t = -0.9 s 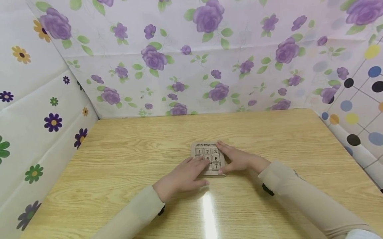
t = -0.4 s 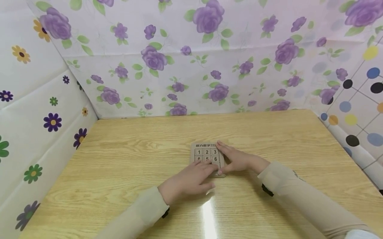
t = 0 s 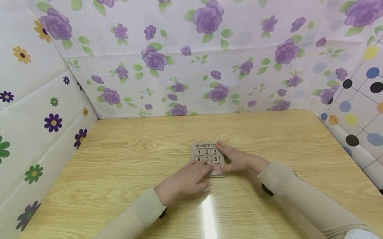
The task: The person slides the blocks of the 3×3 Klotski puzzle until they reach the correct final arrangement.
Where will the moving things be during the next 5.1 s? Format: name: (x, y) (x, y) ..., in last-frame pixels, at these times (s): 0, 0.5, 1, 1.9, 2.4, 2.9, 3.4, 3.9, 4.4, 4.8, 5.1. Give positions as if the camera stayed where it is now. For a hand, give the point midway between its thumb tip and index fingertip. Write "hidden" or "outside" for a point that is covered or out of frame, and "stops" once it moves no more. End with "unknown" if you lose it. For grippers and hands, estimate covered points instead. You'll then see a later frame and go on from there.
wooden number 6 tile: (215, 159) (215, 159) (216, 160) (216, 167) stops
wooden number 5 tile: (207, 159) (207, 159) (207, 159) (207, 159) (210, 159) (215, 159) stops
wooden number 8 tile: (199, 159) (199, 159) hidden hidden hidden hidden (199, 160) (203, 159) (207, 159) stops
wooden number 4 tile: hidden hidden hidden hidden hidden hidden hidden hidden (199, 167) (199, 160) (199, 159)
left hand: (210, 172) (210, 169) (213, 168) (208, 167) (212, 168) (210, 167) (201, 169) unknown

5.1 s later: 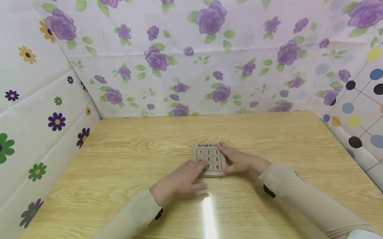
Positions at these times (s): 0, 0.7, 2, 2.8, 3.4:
wooden number 7 tile: (209, 167) (201, 167) hidden hidden hidden
wooden number 5 tile: (217, 159) (217, 159) (217, 159) (209, 159) (209, 159)
left hand: (206, 171) (201, 175) (210, 176) (210, 168) (214, 176)

